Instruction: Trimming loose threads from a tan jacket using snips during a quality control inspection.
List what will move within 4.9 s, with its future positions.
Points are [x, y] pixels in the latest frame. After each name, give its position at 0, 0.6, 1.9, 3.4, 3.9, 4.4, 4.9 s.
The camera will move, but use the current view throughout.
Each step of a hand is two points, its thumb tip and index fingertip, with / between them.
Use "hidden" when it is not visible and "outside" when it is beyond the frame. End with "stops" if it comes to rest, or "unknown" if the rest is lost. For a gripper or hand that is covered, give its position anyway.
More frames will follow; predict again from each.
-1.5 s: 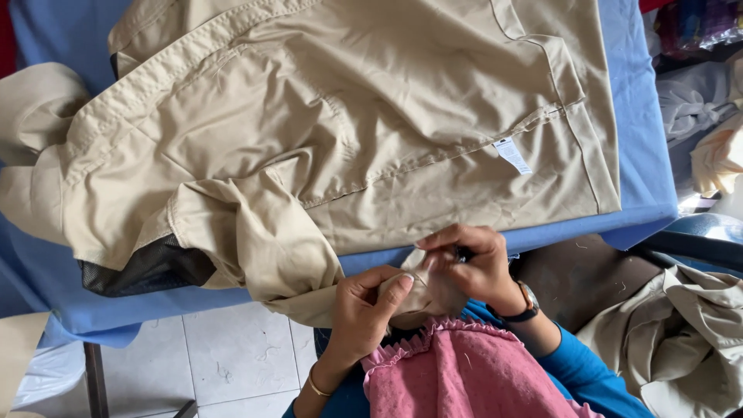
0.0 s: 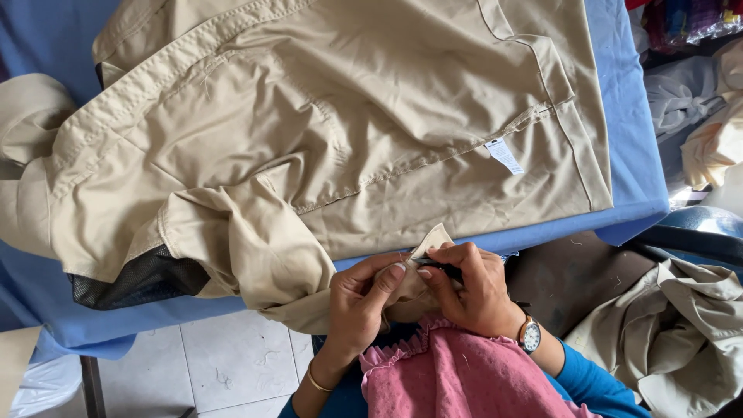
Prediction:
black thread snips: [437, 266] [436, 263] [432, 263] [428, 265] [465, 239] [463, 235] [457, 242]
left hand: [399, 270]/[407, 258] [396, 265]/[403, 262] [404, 267]/[410, 257] [406, 281]/[409, 276] [399, 272]/[405, 271] [300, 230]/[328, 240] [305, 236]/[318, 214]
right hand: [427, 272]/[440, 256] [424, 273]/[440, 255] [429, 265]/[438, 258] [433, 274]/[435, 256] [448, 276]/[423, 229] [431, 237]/[445, 258] [426, 245]/[443, 261]

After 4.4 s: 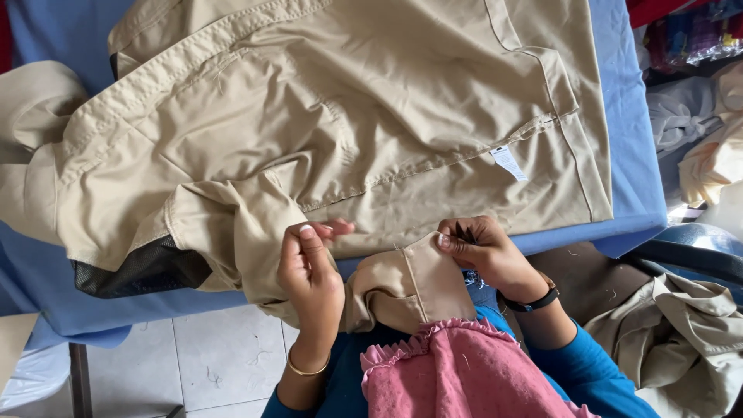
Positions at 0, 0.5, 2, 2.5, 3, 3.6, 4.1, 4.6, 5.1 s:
black thread snips: [467, 237] [461, 244] [473, 261] [424, 244] [446, 237] [437, 268] stops
left hand: [309, 224]/[336, 236] [314, 229]/[327, 209] [390, 275]/[390, 270] [400, 263]/[398, 255] [399, 260]/[391, 265] [401, 270]/[400, 272] [398, 273]/[398, 276] [399, 273]/[394, 275] [396, 269]/[394, 269]
right hand: [436, 238]/[448, 259] [431, 245]/[447, 261] [440, 250]/[442, 266] [405, 244]/[402, 251] [441, 244]/[438, 234] [426, 274]/[433, 260] [420, 277]/[430, 264] [423, 272]/[427, 265] [420, 275]/[439, 255]

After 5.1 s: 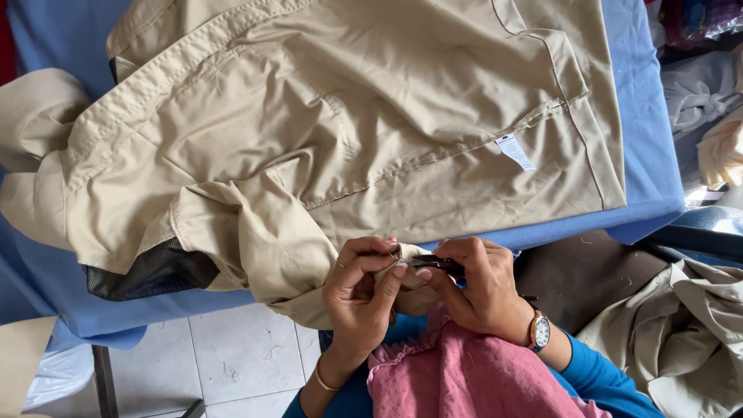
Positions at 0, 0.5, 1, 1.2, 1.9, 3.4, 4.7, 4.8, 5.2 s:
black thread snips: [439, 264] [439, 265] [441, 258] [429, 257] [442, 267] [442, 267] [436, 333] [426, 330] [452, 274]
left hand: [399, 268]/[397, 267] [399, 267]/[402, 263] [403, 270]/[404, 265] [406, 275]/[405, 275] [406, 270]/[406, 263] [408, 275]/[412, 265] [385, 285]/[399, 260] [401, 280]/[395, 266] [373, 269]/[380, 254]
right hand: [424, 273]/[443, 252] [427, 271]/[440, 258] [430, 274]/[431, 253] [437, 267]/[423, 260] [428, 278]/[439, 255] [439, 274]/[444, 263] [405, 308]/[416, 303] [400, 310]/[408, 302] [450, 293]/[426, 277]

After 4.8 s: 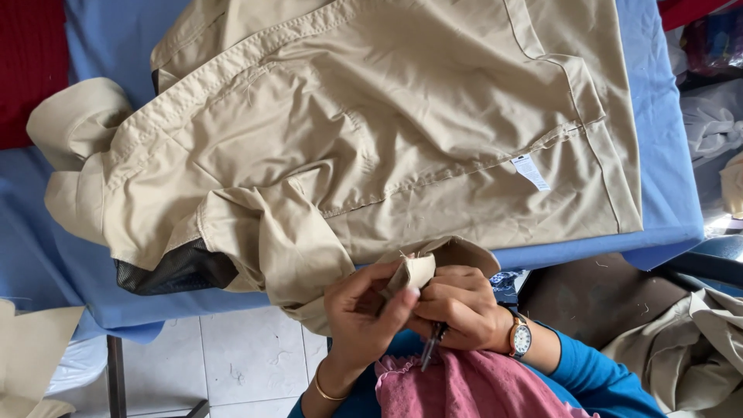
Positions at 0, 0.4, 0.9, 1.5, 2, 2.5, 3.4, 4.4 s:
black thread snips: [433, 339] [461, 286] [449, 263] [447, 270] stops
left hand: [411, 289]/[406, 275] [385, 277]/[392, 263] [405, 290]/[415, 284] [403, 289]/[416, 280] [402, 289]/[413, 282] [402, 291]/[411, 281] [404, 288]/[415, 275] [400, 281]/[408, 274]
right hand: [409, 318]/[417, 311] [458, 304]/[436, 287] [437, 281]/[439, 263] [435, 288]/[437, 269] [432, 286]/[439, 272] [428, 287]/[439, 275] [431, 289]/[444, 272] [425, 279]/[445, 267]

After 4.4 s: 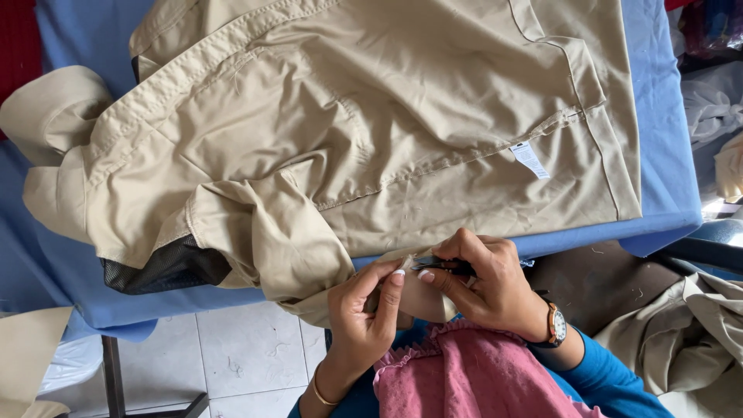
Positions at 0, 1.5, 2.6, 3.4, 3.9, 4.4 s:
left hand: [399, 277]/[407, 269] [398, 278]/[406, 268] [402, 279]/[410, 280] [408, 284]/[395, 260] [398, 269]/[399, 264] [400, 273]/[400, 265]
right hand: [425, 274]/[445, 261] [426, 274]/[443, 260] [427, 263]/[413, 266] [445, 275]/[424, 265] [435, 267]/[429, 261] [424, 273]/[420, 265]

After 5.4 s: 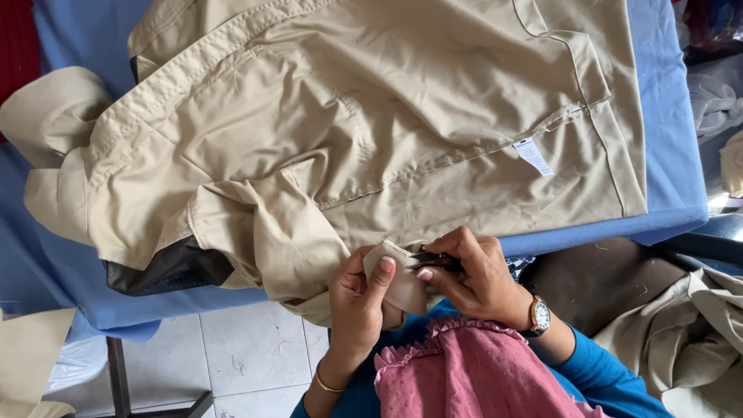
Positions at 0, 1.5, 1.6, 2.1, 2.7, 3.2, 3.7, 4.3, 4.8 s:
black thread snips: [437, 260] [544, 283] [551, 289] [476, 231] [478, 201] [454, 215] [455, 228] [449, 245] [439, 268]
left hand: [389, 259]/[395, 262] [332, 253]/[349, 262] [327, 252]/[340, 270] [325, 276]/[336, 270] [416, 316]/[369, 260] [373, 250]/[375, 255] [389, 274]/[351, 214] [357, 267]/[374, 271] [372, 261]/[377, 281]
right hand: [423, 274]/[434, 250] [514, 311]/[539, 304] [526, 317]/[502, 300] [441, 234]/[430, 226] [446, 199]/[449, 221] [403, 236]/[420, 240] [424, 232]/[435, 249] [422, 246]/[441, 262] [406, 278]/[406, 238]

